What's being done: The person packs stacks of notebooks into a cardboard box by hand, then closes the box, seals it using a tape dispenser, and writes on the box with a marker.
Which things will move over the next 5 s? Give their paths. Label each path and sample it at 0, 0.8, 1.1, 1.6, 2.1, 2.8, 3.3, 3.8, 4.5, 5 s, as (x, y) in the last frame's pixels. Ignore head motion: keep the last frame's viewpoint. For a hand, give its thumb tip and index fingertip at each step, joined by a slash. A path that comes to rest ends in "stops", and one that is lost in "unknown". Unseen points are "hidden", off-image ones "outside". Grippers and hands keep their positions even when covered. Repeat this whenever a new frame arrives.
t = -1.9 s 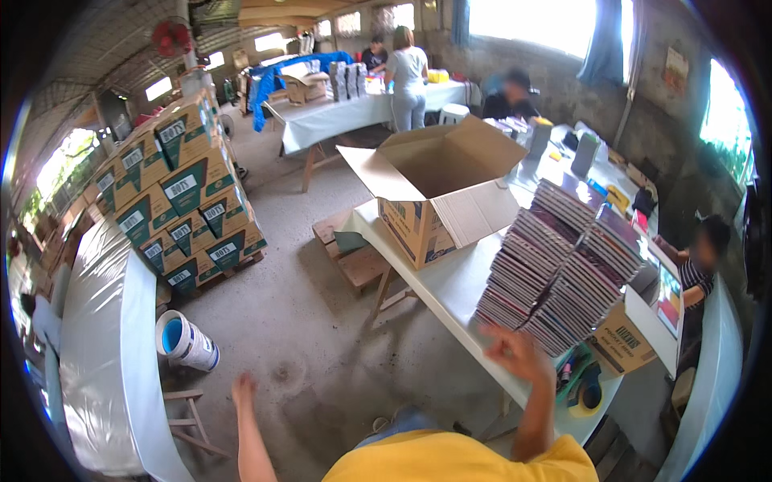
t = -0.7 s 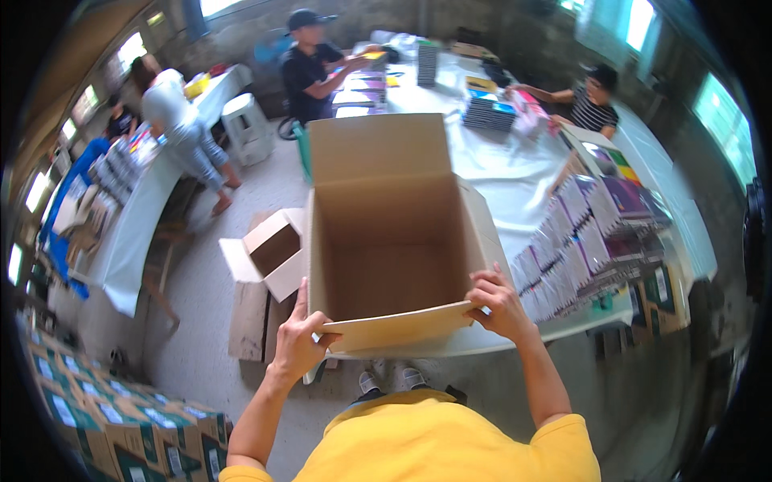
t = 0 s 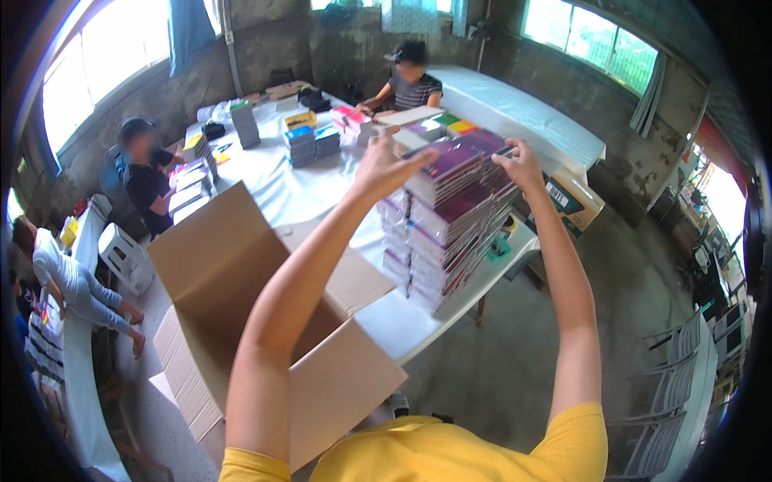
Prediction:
wrapped purple notebook pack: (485, 147) (499, 117) (353, 157) (270, 290) (237, 356) stops
wrapped purple notebook pack: (442, 166) (162, 272) (146, 324) (175, 348) (264, 312) (277, 337) (267, 340) stops
wrapped purple notebook pack: hidden hidden hidden hidden hidden hidden hidden (405, 202) (480, 214) (403, 251)
wrapped purple notebook pack: hidden hidden hidden hidden hidden hidden hidden hidden (453, 221) (350, 269)
left hand: (438, 161)/(390, 129) (146, 277)/(191, 240) (121, 344)/(141, 308) (157, 362)/(167, 342) (246, 393)/(201, 353) (270, 419)/(258, 410) (268, 425)/(258, 417) (277, 373)/(268, 331) (478, 245)/(424, 230) (371, 275)/(314, 227)
right hand: (492, 162)/(504, 139) (510, 146)/(508, 101) (390, 152)/(370, 153) (222, 331)/(242, 328) (240, 289)/(257, 295) (299, 349)/(273, 335) (277, 364)/(258, 348) (265, 321)/(249, 285) (497, 212)/(476, 215) (453, 249)/(397, 224)

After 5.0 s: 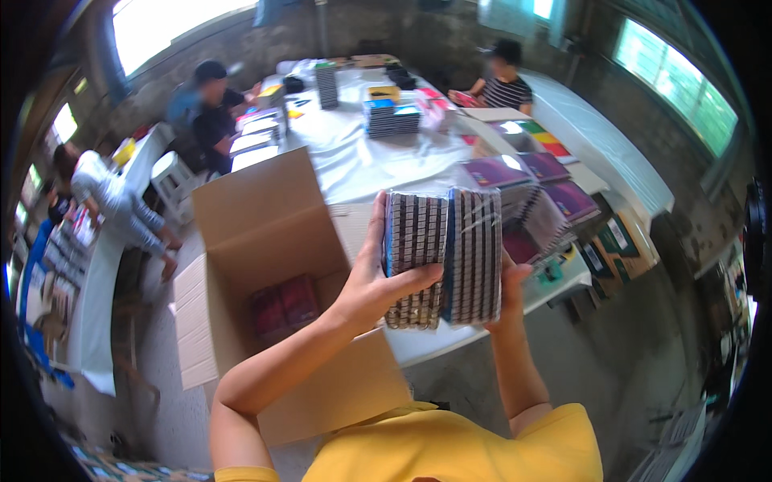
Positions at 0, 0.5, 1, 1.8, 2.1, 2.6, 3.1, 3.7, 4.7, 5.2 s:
large open cardboard box: (287, 307) (287, 307) (287, 307) (297, 291) (293, 297) stops
wrapped purple notebook pack: (474, 255) (312, 283) (335, 282) (328, 286) stops
wrapped purple notebook pack: (415, 259) (204, 299) (215, 303) (292, 351) (291, 353) (280, 349) stops
wrapped purple notebook pack: (497, 172) (497, 172) (497, 172) (497, 172) (497, 172) (497, 172) (486, 176) (438, 222) (310, 339) (310, 339)
wrapped purple notebook pack: hidden hidden hidden hidden hidden hidden (477, 202) (381, 212) (164, 283) (357, 326)
left hand: (437, 272)/(387, 204) (168, 298)/(186, 279) (176, 305)/(200, 287) (266, 402)/(252, 383) (260, 394)/(247, 380) (240, 396)/(235, 368) (440, 168)/(457, 186) (390, 230)/(363, 172) (160, 294)/(169, 270) (169, 298)/(172, 256)
right hand: (525, 268)/(472, 224) (302, 294)/(314, 268) (351, 311)/(330, 271) (284, 361)/(295, 338) (295, 361)/(294, 338) (254, 315)/(253, 289) (513, 164)/(489, 179) (477, 233)/(441, 208) (247, 297)/(267, 273) (338, 341)/(347, 294)

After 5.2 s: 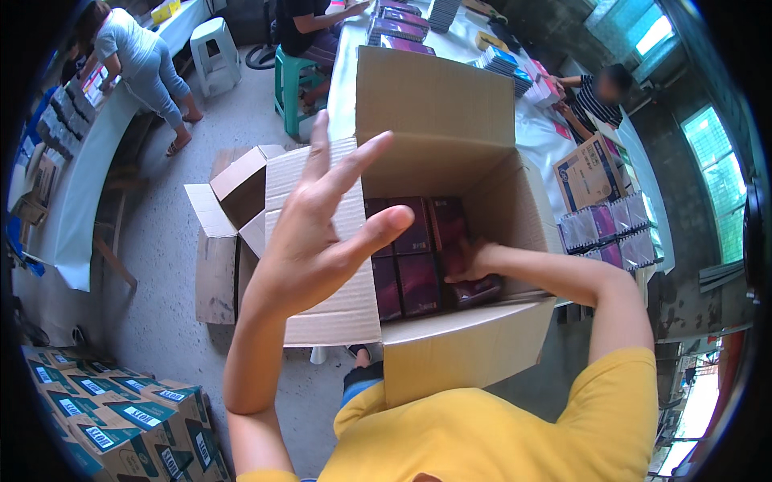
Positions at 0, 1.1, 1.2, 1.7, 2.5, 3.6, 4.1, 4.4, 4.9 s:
double stack of purple notebook packs: hidden (648, 252) (648, 251) (667, 288) (537, 223) (377, 208) stops
double stack of purple notebook packs: (641, 211) (641, 211) (641, 211) (641, 211) (641, 211) (640, 218) (656, 247) (660, 261) (558, 196)
left hand: (412, 223)/(384, 135) (649, 242)/(628, 236) (647, 242)/(626, 237) (652, 319)/(664, 268) (427, 319)/(349, 238) (623, 201)/(606, 186) (646, 256)/(660, 228) (666, 284)/(677, 223) (584, 224)/(497, 132)
right hand: (451, 287)/(462, 236) (671, 259)/(643, 252) (668, 253)/(641, 247) (664, 306)/(657, 282) (568, 204)/(531, 199) (671, 226)/(653, 226) (664, 263)/(659, 244) (660, 281)/(659, 256) (575, 194)/(545, 178)

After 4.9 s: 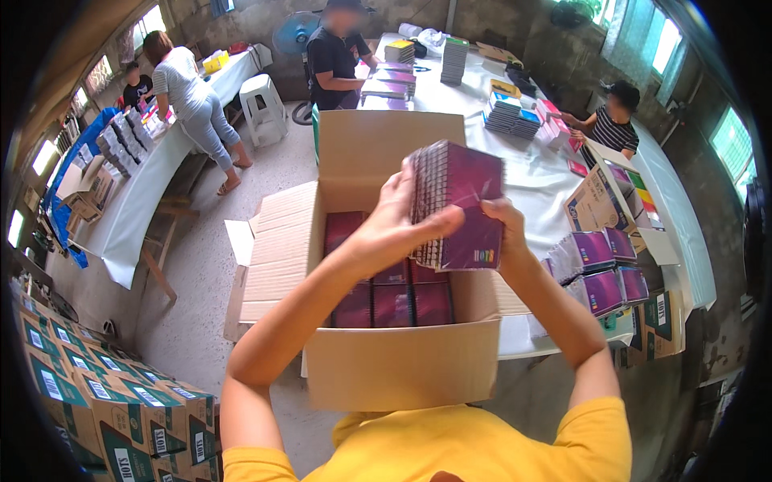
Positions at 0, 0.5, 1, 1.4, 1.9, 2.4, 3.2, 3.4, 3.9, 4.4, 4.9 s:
double stack of purple notebook packs: (456, 206) (395, 244) stops
double stack of purple notebook packs: (600, 293) (600, 293) (600, 293) (600, 293) (605, 316) (613, 293) (348, 301) stops
wrapped purple notebook pack: hidden hidden hidden (591, 251) (591, 251) hidden hidden hidden (589, 249) (610, 296) (470, 216)
wrapped purple notebook pack: hidden hidden hidden hidden hidden hidden hidden hidden (572, 270) (585, 274) (402, 212)
left hand: (454, 222)/(394, 161) (330, 268)/(306, 215) (326, 252)/(312, 196) (569, 293)/(557, 250) (599, 339)/(581, 305) (595, 365)/(604, 242) (267, 278)/(262, 237) (311, 264)/(293, 202) (584, 233)/(548, 224) (617, 277)/(593, 224) (444, 216)/(395, 160)
right hand: (485, 204)/(461, 196) (395, 230)/(395, 240) (395, 206)/(408, 200) (620, 312)/(628, 311) (619, 327)/(611, 313) (629, 331)/(602, 286) (349, 295)/(347, 308) (353, 302)/(369, 302) (613, 264)/(604, 268) (615, 295)/(593, 270) (461, 269)/(518, 166)

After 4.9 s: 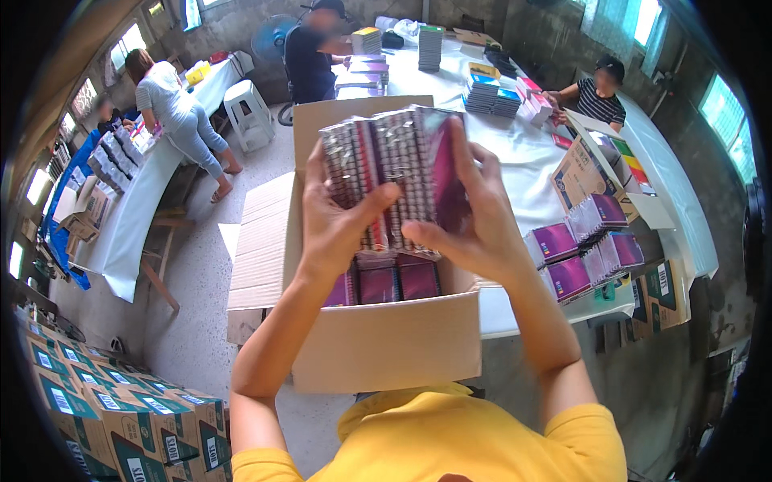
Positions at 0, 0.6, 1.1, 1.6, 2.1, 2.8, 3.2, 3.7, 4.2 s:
wrapped purple notebook pack: (422, 181) (420, 227) (419, 228) (422, 234) hidden hidden hidden hidden hidden
wrapped purple notebook pack: (355, 183) (227, 213) (270, 193) (246, 215) (334, 196) (416, 219) stops
left hand: (391, 180)/(348, 138) (207, 213)/(213, 197) (241, 192)/(256, 177) (215, 208)/(236, 199) (306, 173)/(338, 177) (321, 186)/(329, 187) (329, 190)/(330, 187) (570, 256)/(545, 249) (554, 275)/(535, 273)
right hand: (415, 231)/(462, 125) (427, 266)/(415, 220) (428, 261)/(426, 243) (424, 265)/(429, 245) (362, 252)/(335, 172) (421, 257)/(400, 216) (400, 250)/(394, 202) (586, 296)/(580, 305) (573, 281)/(564, 279)

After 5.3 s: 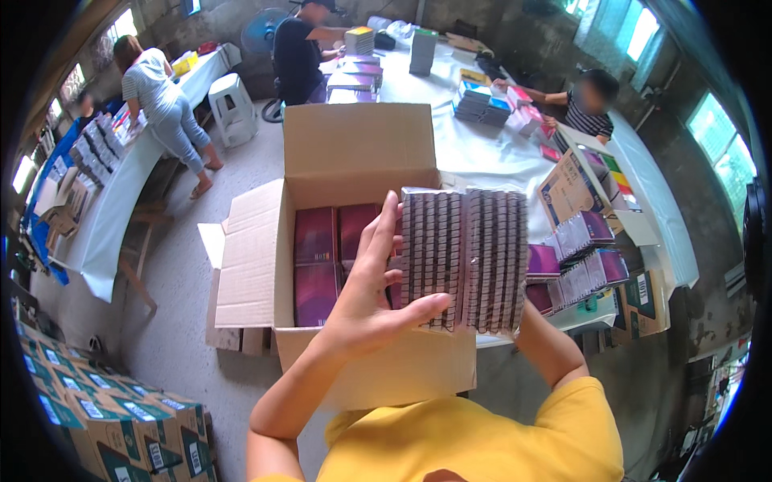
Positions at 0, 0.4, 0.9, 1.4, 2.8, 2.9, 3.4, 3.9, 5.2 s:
double stack of purple notebook packs: (462, 260) (417, 256) (383, 275) (372, 297) (368, 287) stops
wrapped purple notebook pack: (540, 260) (540, 260) (540, 260) (540, 260) (569, 287) (573, 283) (474, 238) (424, 290) (416, 279)
wrapped purple notebook pack: hidden hidden hidden hidden (544, 263) (542, 264) (338, 214) (231, 222) (247, 216)
left hand: (449, 304)/(395, 200) (392, 287)/(355, 204) (295, 269)/(259, 229) (293, 264)/(263, 227) (573, 263)/(545, 222) (571, 272)/(546, 222) (327, 204)/(345, 189) (201, 215)/(228, 196) (221, 207)/(250, 193)
right hand: (501, 256)/(456, 244) (478, 251)/(431, 238) (394, 266)/(388, 277) (368, 275)/(376, 290) (557, 286)/(544, 266) (561, 281)/(548, 261) (482, 253)/(464, 198) (411, 306)/(403, 264) (419, 272)/(438, 248)

